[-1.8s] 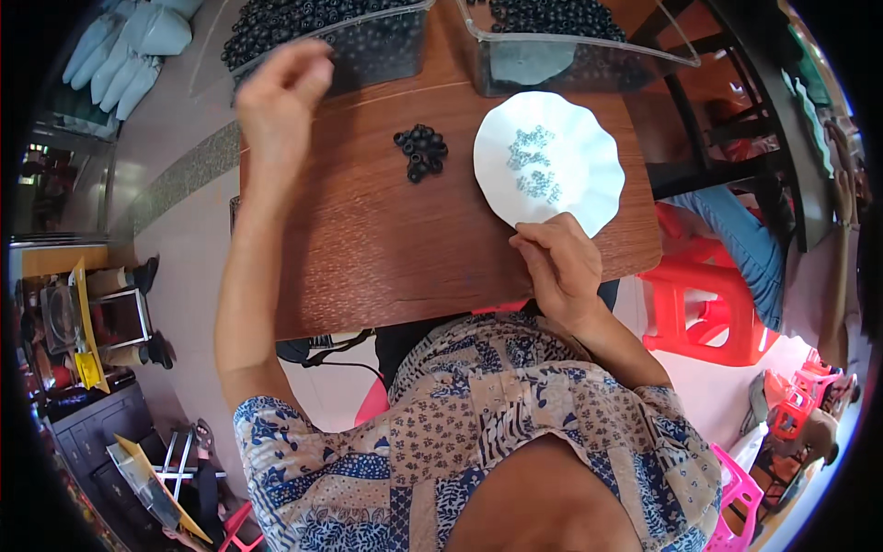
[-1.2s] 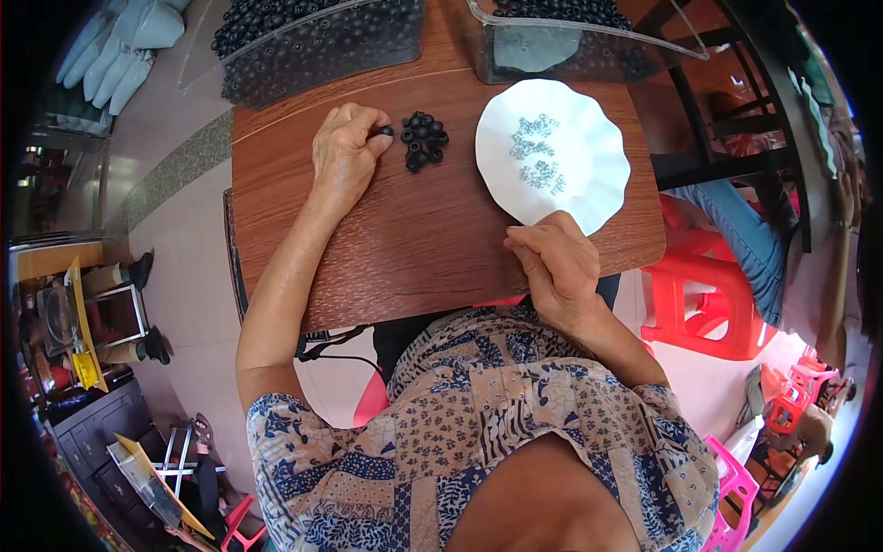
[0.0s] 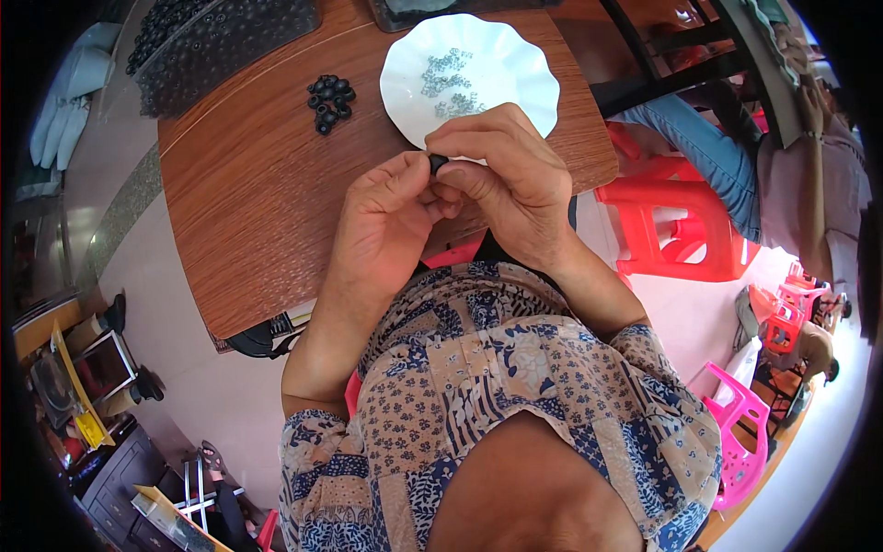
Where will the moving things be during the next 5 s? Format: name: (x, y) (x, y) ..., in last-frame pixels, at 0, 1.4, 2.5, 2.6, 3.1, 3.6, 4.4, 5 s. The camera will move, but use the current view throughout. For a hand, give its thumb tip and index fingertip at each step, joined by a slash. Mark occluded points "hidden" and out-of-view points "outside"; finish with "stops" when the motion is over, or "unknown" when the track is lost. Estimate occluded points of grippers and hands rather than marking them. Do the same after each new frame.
black round plastic bead: (437, 164) (405, 182) (407, 173) (411, 174) (393, 153) (389, 150) (382, 154) (383, 156)
left hand: (412, 154)/(442, 158) (396, 184)/(411, 176) (401, 178)/(412, 165) (405, 177)/(415, 164) (386, 157)/(398, 146) (385, 154)/(394, 142) (381, 158)/(386, 146) (382, 160)/(387, 150)
right hand: (451, 168)/(440, 147) (487, 63)/(478, 50) (448, 155)/(443, 139) (436, 165)/(433, 152) (498, 167)/(497, 156) (509, 161)/(498, 147) (542, 167)/(524, 141) (514, 160)/(505, 137)

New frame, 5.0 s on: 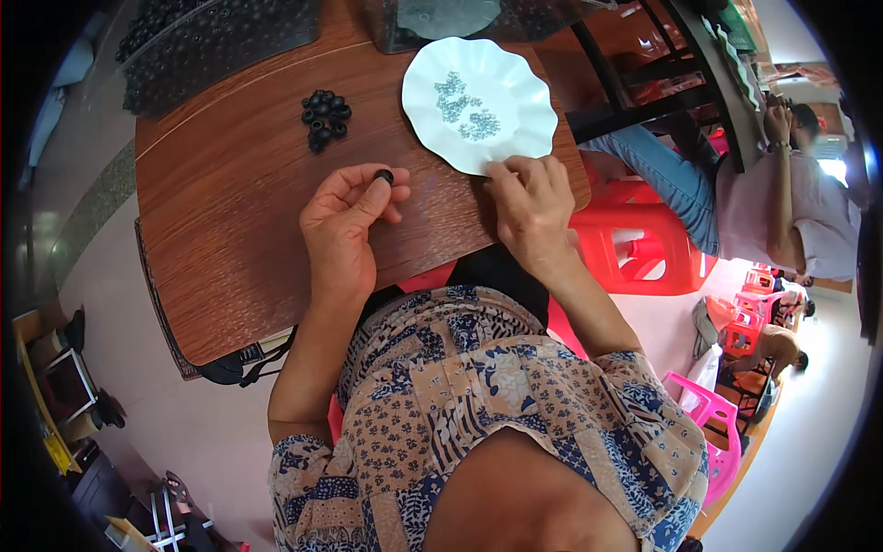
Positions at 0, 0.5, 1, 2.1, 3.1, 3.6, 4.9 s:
black round plastic bead: (384, 177) (376, 178) (374, 178) (289, 173) (370, 185) (396, 173) (402, 200)
tiny clear ring: hidden hidden hidden hidden (373, 181) (400, 171) hidden
left hand: (380, 180)/(384, 171) (373, 180)/(377, 168) (371, 180)/(372, 168) (287, 176)/(288, 166) (370, 192)/(367, 171) (384, 178)/(395, 161) (394, 206)/(406, 199)
right hand: (501, 187)/(496, 164) (455, 192)/(448, 168) (493, 141)/(491, 127) (348, 177)/(348, 168) (379, 177)/(380, 171) (409, 161)/(412, 165) outside

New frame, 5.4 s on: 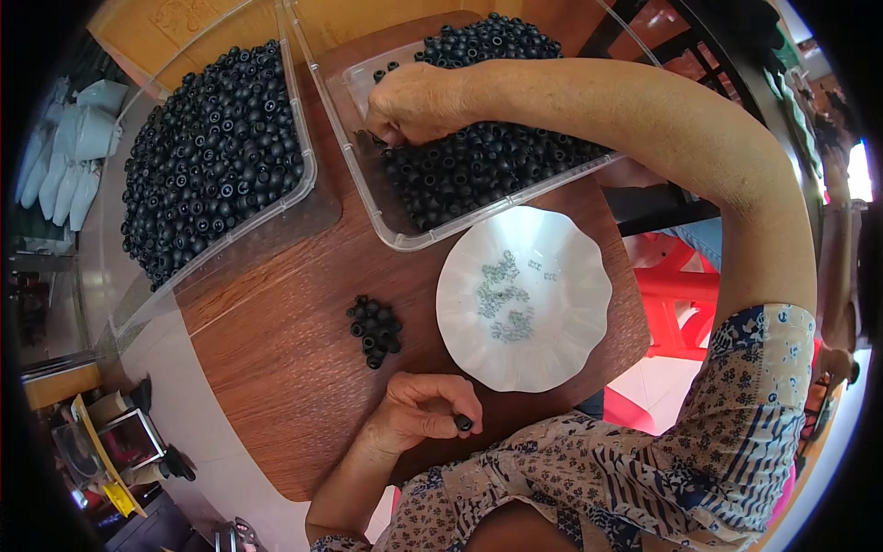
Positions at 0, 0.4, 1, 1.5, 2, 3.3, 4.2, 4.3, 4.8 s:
black round plastic bead: (464, 422) (467, 417) (466, 404) (466, 400) (468, 405) (466, 393) (492, 405) stops
tiny clear ring: hidden hidden hidden hidden hidden (467, 393) (493, 404) (497, 401) hidden
small black plastic insert: hidden hidden hidden hidden hidden (520, 340) (516, 406) (510, 412) (501, 416)
left hand: (458, 434)/(467, 416) (463, 425)/(471, 412) (460, 414)/(471, 395) (457, 409)/(468, 392) (460, 411)/(472, 392) (460, 404)/(471, 382) (481, 412)/(492, 392) (483, 411)/(492, 389) (490, 408)/(492, 386)
right hand: (411, 128)/(400, 136) (416, 134)/(404, 139) (451, 95)/(447, 89) (404, 104)/(396, 96) (400, 111)/(395, 105) (520, 337)/(509, 333) (524, 400)/(511, 389) (519, 406)/(508, 396) (515, 415)/(504, 403)

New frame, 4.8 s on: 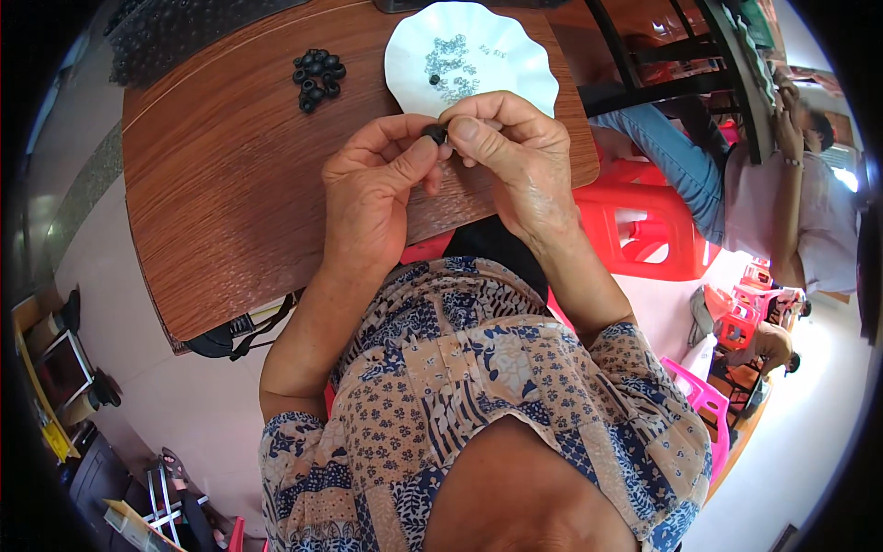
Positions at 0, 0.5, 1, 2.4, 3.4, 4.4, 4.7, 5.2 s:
black round plastic bead: (433, 134) (435, 133) (437, 133) (428, 129) (438, 130) (347, 95) hidden hidden
small black plastic insert: (444, 131) (444, 131) (449, 129) (435, 130) (445, 130) (354, 94) hidden hidden
left hand: (429, 142)/(433, 122) (433, 138)/(436, 123) (436, 139)/(438, 127) (420, 128)/(422, 118) (426, 128)/(432, 122) (349, 104)/(341, 79) unknown
right hand: (461, 125)/(449, 115) (455, 122)/(446, 115) (461, 133)/(459, 113) (451, 141)/(444, 114) (456, 142)/(452, 110) (442, 144)/(438, 97) (442, 168)/(436, 144) (429, 178)/(421, 158)

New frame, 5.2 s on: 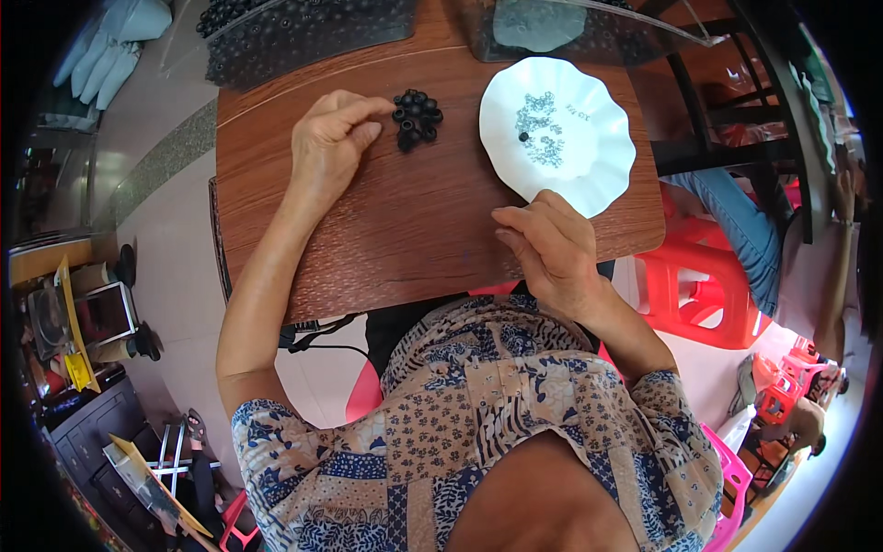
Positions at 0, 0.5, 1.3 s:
black round plastic bead: (399, 115) (384, 115) (447, 161)
left hand: (378, 125)/(389, 106) (381, 129)/(380, 111) (426, 154)/(433, 137)

